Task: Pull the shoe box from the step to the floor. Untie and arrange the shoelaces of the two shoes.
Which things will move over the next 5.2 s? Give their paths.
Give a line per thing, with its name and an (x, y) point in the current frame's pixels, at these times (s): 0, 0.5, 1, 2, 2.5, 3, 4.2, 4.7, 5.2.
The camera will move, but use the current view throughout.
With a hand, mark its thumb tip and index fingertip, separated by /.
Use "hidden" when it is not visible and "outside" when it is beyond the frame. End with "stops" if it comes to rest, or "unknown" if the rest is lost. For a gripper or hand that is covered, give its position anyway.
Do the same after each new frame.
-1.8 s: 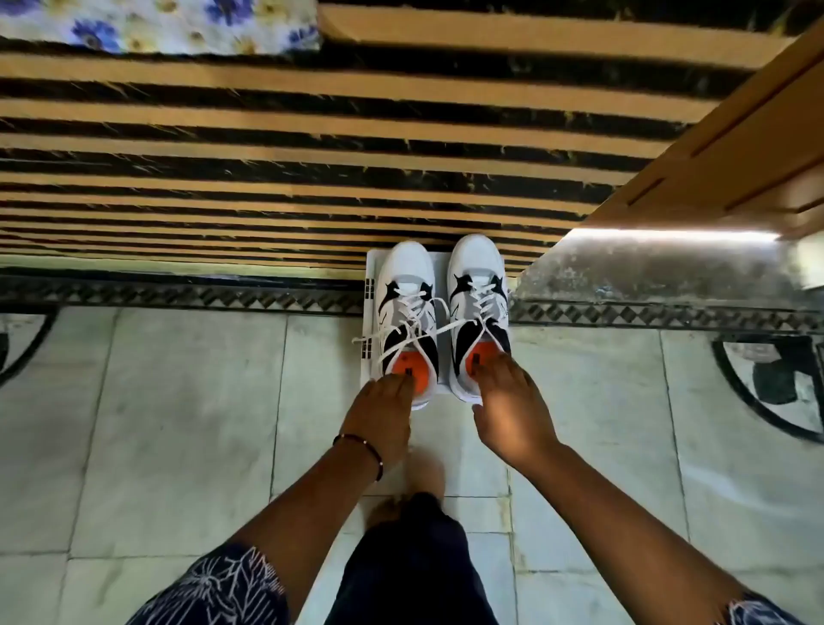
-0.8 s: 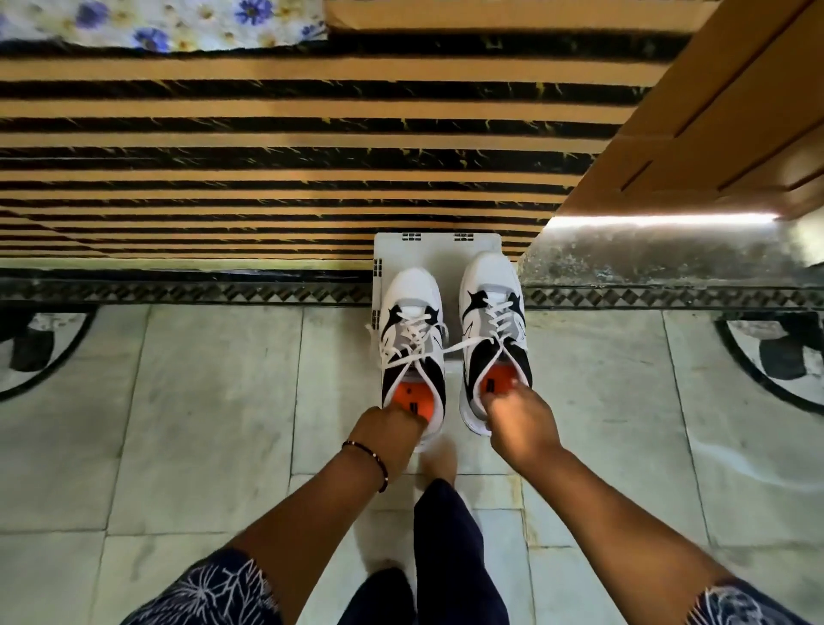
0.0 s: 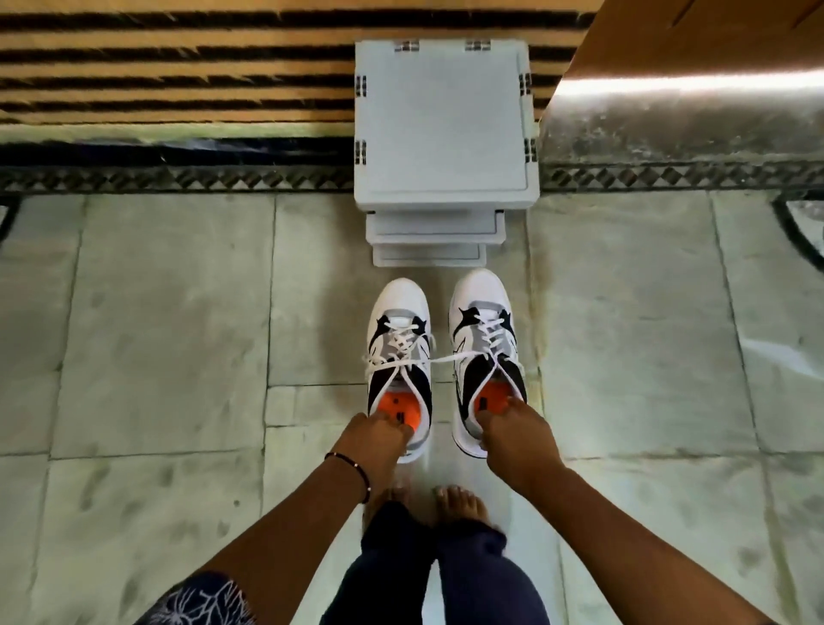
white and black sneaker with orange insole: (399, 365) (422, 336) (418, 335) (421, 348) (419, 358) (419, 367) (419, 365) (420, 364) (420, 358)
white and black sneaker with orange insole: (487, 358) (470, 338) (458, 340) (463, 349) stops
left hand: (380, 443)/(397, 432) (407, 420)/(415, 407) (421, 382)/(424, 373) (417, 345)/(410, 330) (413, 346)/(415, 340) (400, 331)/(411, 336) (425, 355)/(422, 352) (410, 334)/(419, 324) (350, 323)/(357, 326)
right hand: (505, 473)/(495, 451) (473, 431)/(465, 414) (427, 365)/(442, 366) (422, 349)/(424, 344) (427, 347)/(427, 353) (430, 329)/(422, 333) (424, 352)/(424, 349) (424, 347)/(419, 348) (468, 322)/(466, 332)

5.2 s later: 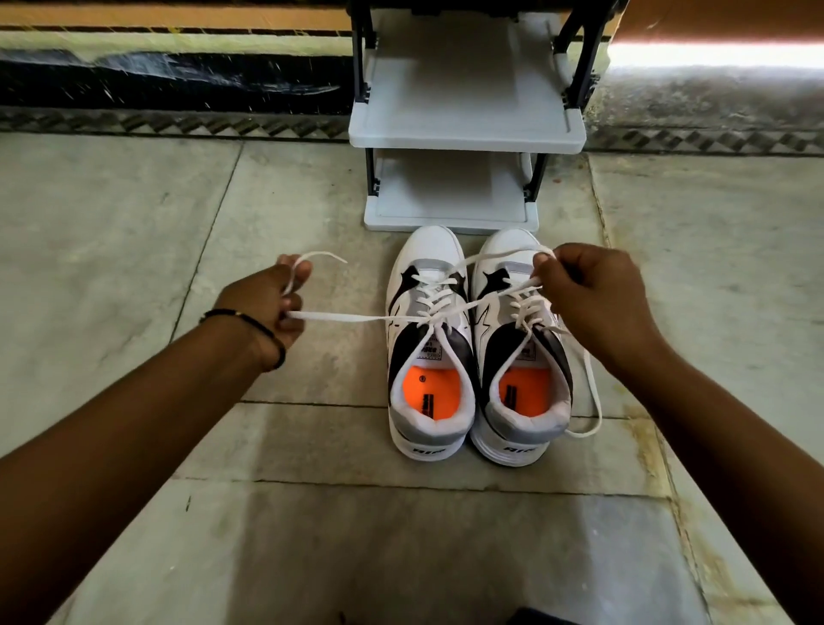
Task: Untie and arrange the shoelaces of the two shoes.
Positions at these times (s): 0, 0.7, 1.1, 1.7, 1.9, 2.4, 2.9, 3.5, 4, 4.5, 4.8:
white and black sneaker with orange insole: (430, 341) (430, 343) (418, 349) (412, 360) stops
left hand: (290, 258)/(301, 257) (432, 336)/(419, 291) (409, 347)/(395, 326) (370, 335)/(367, 342) (343, 331)/(358, 336) (338, 343)/(353, 349) (332, 340)/(354, 346) (338, 355)/(367, 355) (346, 348)/(362, 356) (354, 300)/(380, 334) (375, 295)/(399, 304)
right hand: (543, 251)/(534, 285) (464, 343)/(462, 336) (440, 347)/(437, 352) (450, 342)/(447, 346) (470, 355)/(464, 350) (471, 373)/(475, 370) (474, 359)/(473, 353) (468, 356)/(465, 354) (501, 360)/(473, 361) (447, 284)/(432, 319) (436, 291)/(417, 303)

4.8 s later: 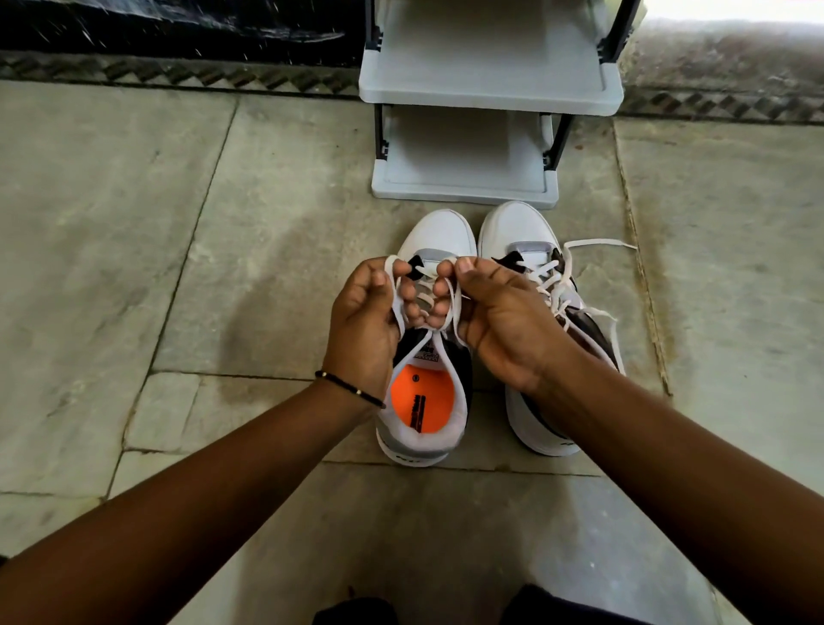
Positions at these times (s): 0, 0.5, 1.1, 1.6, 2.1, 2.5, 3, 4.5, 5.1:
left hand: (388, 265)/(415, 275) (409, 286)/(424, 272) (428, 306)/(430, 286) (423, 297)/(427, 303) (427, 314)/(432, 290) (434, 322)/(429, 300) (439, 317)/(429, 295) (398, 278)/(406, 319) (369, 289)/(363, 310)
right hand: (453, 261)/(434, 274) (432, 286)/(414, 259) (438, 295)/(432, 291) (434, 303)/(432, 304) (440, 308)/(431, 309) (445, 310)/(423, 309) (442, 315)/(439, 314) (491, 331)/(480, 326) (496, 355)/(471, 362)

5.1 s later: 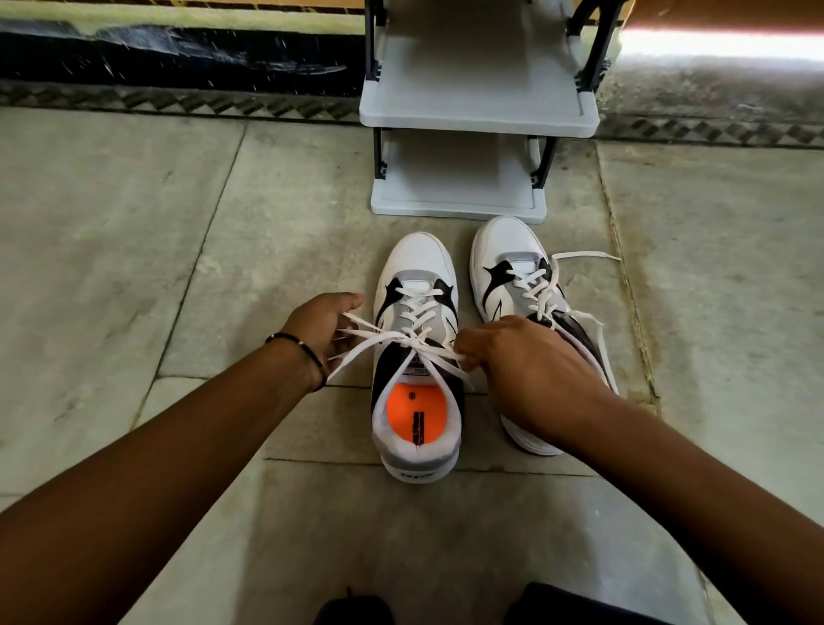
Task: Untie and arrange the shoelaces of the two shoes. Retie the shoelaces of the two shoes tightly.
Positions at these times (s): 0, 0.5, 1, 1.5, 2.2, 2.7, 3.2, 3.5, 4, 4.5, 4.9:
white and black sneaker with orange insole: (417, 356) (414, 357) (417, 360) (406, 336) (394, 342) (404, 324) stops
white and black sneaker with orange insole: (532, 334) (532, 334) (532, 334) (532, 334) (524, 336) (514, 340) (510, 327) (519, 322) (525, 321) (520, 327) (518, 328)
left hand: (365, 299)/(360, 318) (361, 302)/(359, 316) (395, 296)/(374, 289) (393, 354)/(376, 292) (438, 296)/(435, 270) (530, 332)/(516, 311) (486, 216)/(509, 229) (531, 211)/(537, 236) (538, 265)/(546, 277) (536, 320)/(528, 315) (514, 276)/(536, 269)
right hand: (484, 357)/(461, 364) (487, 360)/(465, 369) (451, 345)/(452, 339) (410, 367)/(437, 342) (571, 336)/(573, 320) (539, 343)/(537, 300) (536, 257)/(522, 277) (515, 257)/(512, 287) (548, 238)/(539, 283) (543, 240)/(524, 272) (556, 233)/(535, 270)

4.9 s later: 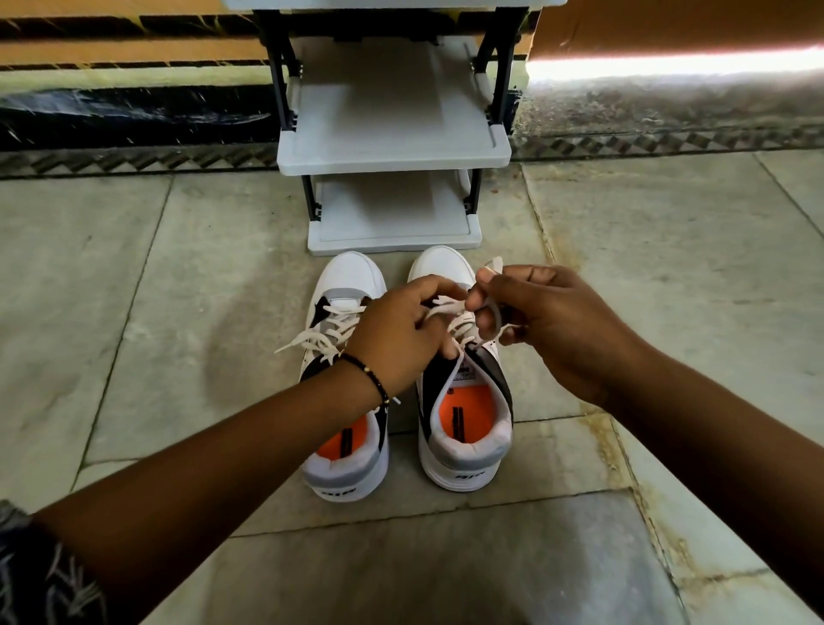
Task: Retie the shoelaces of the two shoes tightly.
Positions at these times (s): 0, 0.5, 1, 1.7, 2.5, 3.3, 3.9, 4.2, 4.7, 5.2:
left hand: (450, 312)/(469, 302) (330, 267)/(333, 243) (337, 315)/(329, 279) (369, 335)/(402, 338) (359, 335)/(369, 347) (407, 298)/(420, 329) (440, 314)/(461, 290) (434, 316)/(458, 293) (452, 332)/(446, 309) (459, 330)/(454, 328)
right hand: (478, 269)/(463, 308) (524, 285)/(510, 307) (541, 336)/(553, 372) (492, 342)/(494, 341) (528, 348)/(504, 348) (499, 312)/(491, 333) (463, 282)/(444, 290) (459, 307)/(432, 300) (452, 319)/(451, 311) (458, 342)/(447, 327)

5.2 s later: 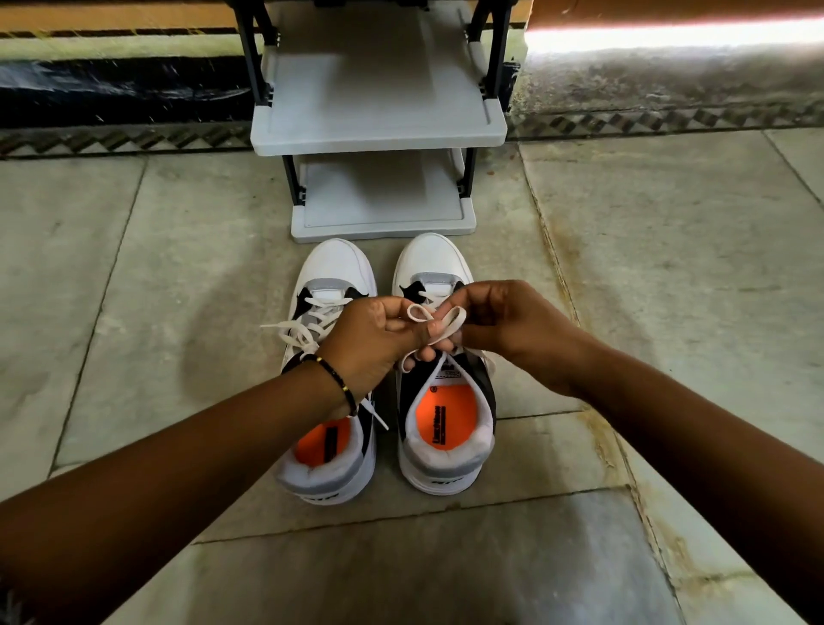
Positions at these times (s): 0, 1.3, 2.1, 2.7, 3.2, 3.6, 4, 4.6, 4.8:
left hand: (447, 326)/(441, 324) (442, 334)/(441, 306) (426, 313)/(444, 296) (426, 317)/(447, 316) (390, 307)/(422, 297) (359, 315)/(386, 320) (357, 322)/(376, 327) (399, 331)/(424, 314) (401, 326)/(421, 317)
right hand: (445, 338)/(434, 322) (447, 330)/(431, 329) (449, 331)/(456, 326) (441, 322)/(455, 319) (471, 330)/(498, 347) (500, 362)/(525, 381) (506, 363)/(528, 378) (462, 350)/(466, 353) (470, 349)/(472, 356)

